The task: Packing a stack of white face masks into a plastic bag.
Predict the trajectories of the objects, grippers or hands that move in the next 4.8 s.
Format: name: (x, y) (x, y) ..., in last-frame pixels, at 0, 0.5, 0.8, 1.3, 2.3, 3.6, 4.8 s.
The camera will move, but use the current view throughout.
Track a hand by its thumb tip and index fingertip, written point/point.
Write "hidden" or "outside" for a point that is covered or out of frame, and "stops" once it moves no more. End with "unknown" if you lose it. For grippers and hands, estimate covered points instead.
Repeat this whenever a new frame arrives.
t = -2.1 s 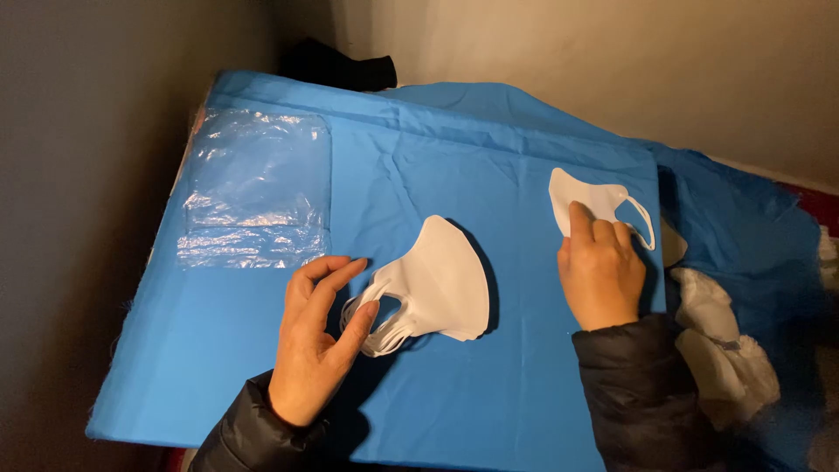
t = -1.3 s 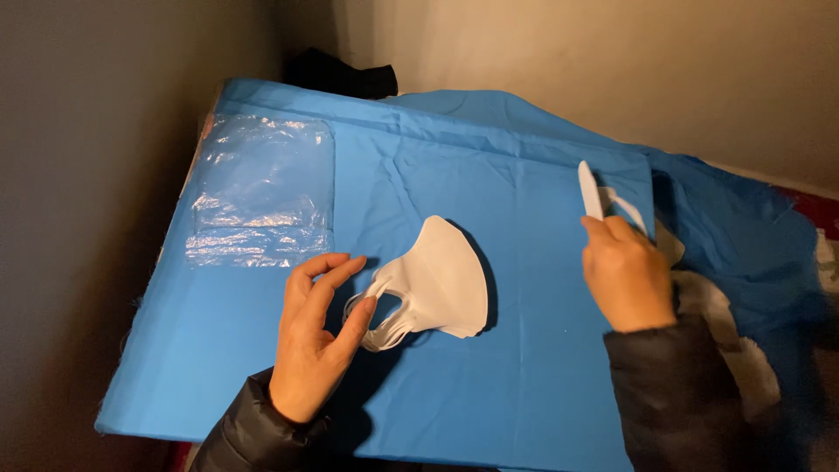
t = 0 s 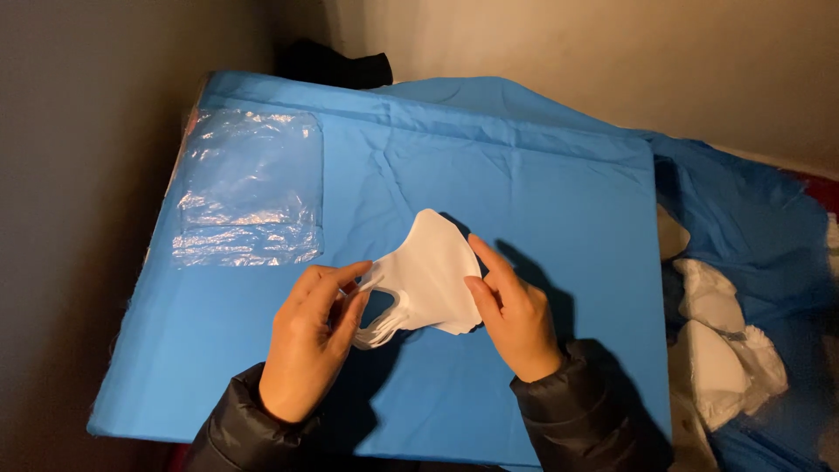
stack of white face masks: (425, 282) (427, 283) (426, 285) (454, 279) (413, 299) (412, 293) (404, 317)
left hand: (363, 297)/(368, 267) (403, 259)/(384, 230) (438, 265)/(415, 253) (430, 298)/(440, 253) (430, 308)/(416, 263) (419, 301)/(427, 280) (234, 246)/(224, 191)
right hand: (475, 280)/(478, 242) (465, 282)/(477, 245) (465, 282)/(478, 245) (465, 306)/(477, 254) (441, 316)/(460, 250) (430, 314)/(460, 248) (442, 317)/(436, 297)

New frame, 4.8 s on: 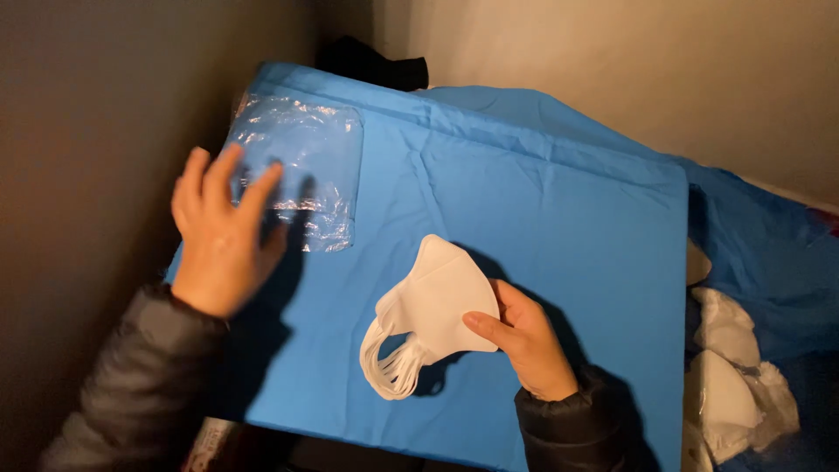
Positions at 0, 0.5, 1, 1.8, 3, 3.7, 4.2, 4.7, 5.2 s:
stack of white face masks: (435, 308) (437, 306) (434, 305) (444, 299) (446, 281) (444, 283) (439, 284) (438, 274) (438, 268)
clear plastic bag: (294, 173) (372, 191) (420, 198) (435, 199) (445, 201) (441, 208) (444, 212) (441, 205) (444, 202)
left hand: (278, 224)/(278, 170) (350, 215)/(358, 200) (401, 217)/(406, 214) (433, 246)/(442, 236) (413, 257)/(424, 243) (424, 279)/(428, 249) (423, 275)/(427, 249) (408, 251)/(422, 244) (413, 259)/(421, 241)
right hand: (469, 314)/(463, 295) (471, 316)/(466, 284) (465, 313)/(475, 257) (484, 293)/(493, 255) (486, 288)/(475, 253) (482, 300)/(496, 255) (481, 318)/(459, 267) (482, 288)/(459, 248) (483, 282)/(459, 245)

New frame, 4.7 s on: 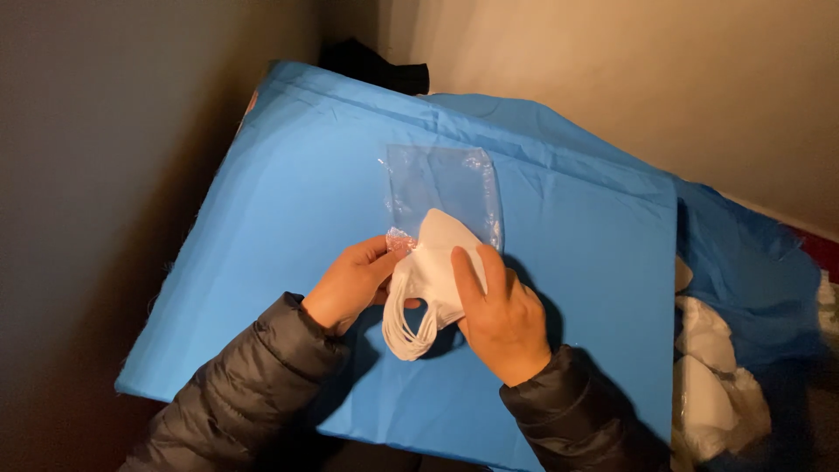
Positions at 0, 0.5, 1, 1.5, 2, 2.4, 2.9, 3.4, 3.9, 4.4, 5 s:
stack of white face masks: (439, 275) (438, 269) (445, 250) (438, 207) (427, 204) (427, 208) (425, 198) (425, 196) (427, 200) (424, 210) (425, 212)
clear plastic bag: (442, 207) (445, 205) (447, 207) (435, 211) (426, 215) (428, 223) (419, 215) (418, 213) (421, 215) stops
left hand: (408, 252)/(420, 246) (411, 260)/(419, 242) (408, 270)/(412, 240) (422, 290)/(430, 243) (420, 301)/(434, 269) (363, 265)/(358, 247) (389, 252)/(402, 216) (416, 244)/(422, 194) (396, 261)/(399, 219) (372, 255)/(364, 257) (393, 284)/(376, 252)
right hand: (481, 290)/(461, 250) (482, 284)/(460, 247) (461, 256)/(434, 223) (446, 224)/(414, 180) (435, 238)/(403, 196) (442, 276)/(424, 258) (463, 244)/(455, 216) (442, 238)/(446, 205) (469, 251)/(448, 222) (465, 303)/(441, 287) (471, 260)/(466, 259)

